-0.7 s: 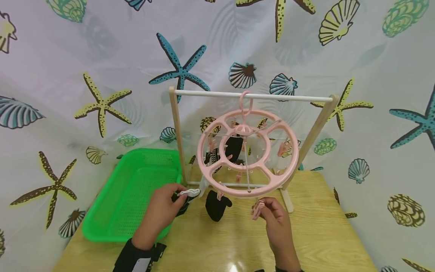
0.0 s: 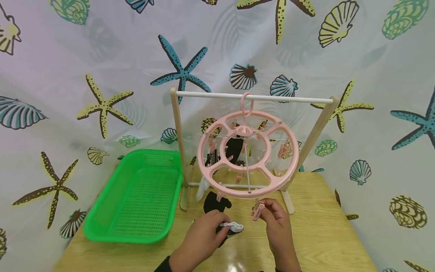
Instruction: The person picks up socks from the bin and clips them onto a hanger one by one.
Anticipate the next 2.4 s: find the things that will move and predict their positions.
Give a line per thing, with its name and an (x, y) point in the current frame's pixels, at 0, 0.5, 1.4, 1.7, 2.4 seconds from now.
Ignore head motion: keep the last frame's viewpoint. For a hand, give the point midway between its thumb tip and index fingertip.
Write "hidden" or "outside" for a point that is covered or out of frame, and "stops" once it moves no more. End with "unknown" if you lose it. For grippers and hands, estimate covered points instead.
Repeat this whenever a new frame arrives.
black sock with white stripes and cuff: (230, 229) (243, 228) (241, 228) (240, 230) (243, 225)
left hand: (231, 221) (245, 221) (247, 211) (245, 212) (231, 219)

